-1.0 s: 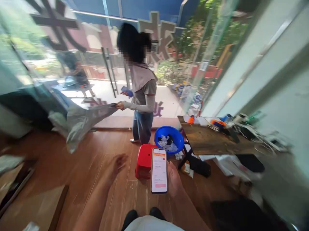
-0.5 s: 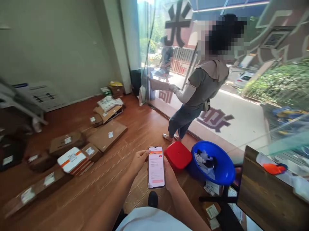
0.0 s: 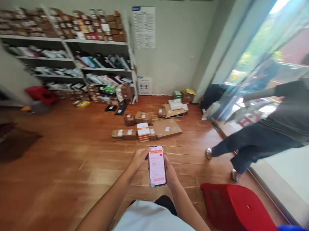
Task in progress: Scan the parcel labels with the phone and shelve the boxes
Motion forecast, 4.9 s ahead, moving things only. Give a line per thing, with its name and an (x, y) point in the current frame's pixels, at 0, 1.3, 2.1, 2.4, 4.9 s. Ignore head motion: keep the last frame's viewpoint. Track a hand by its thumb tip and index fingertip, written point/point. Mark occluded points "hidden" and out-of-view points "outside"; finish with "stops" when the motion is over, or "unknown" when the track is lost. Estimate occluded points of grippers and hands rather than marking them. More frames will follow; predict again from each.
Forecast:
smartphone: (157, 166) (62, 120) outside outside hidden
left hand: (145, 148)/(147, 155) (55, 122)/(60, 120) outside outside unknown
right hand: (164, 155)/(157, 154) (62, 120)/(62, 117) outside outside unknown

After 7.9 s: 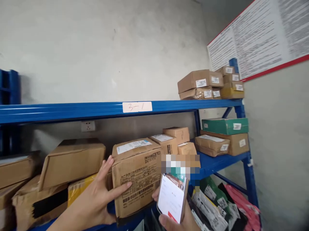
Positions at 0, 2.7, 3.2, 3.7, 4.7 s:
smartphone: (172, 194) hidden hidden outside outside

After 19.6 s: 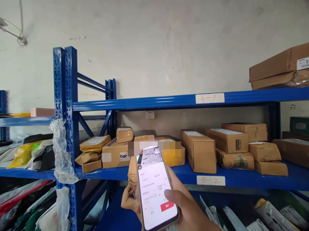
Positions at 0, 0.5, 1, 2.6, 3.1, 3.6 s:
smartphone: (155, 188) (170, 188) (177, 188) hidden (284, 72) outside
small cardboard box with black tape: hidden (147, 157) (147, 161) hidden hidden (288, 59)
right hand: (164, 189)/(153, 163) (176, 218)/(168, 169) (182, 214)/(176, 170) unknown

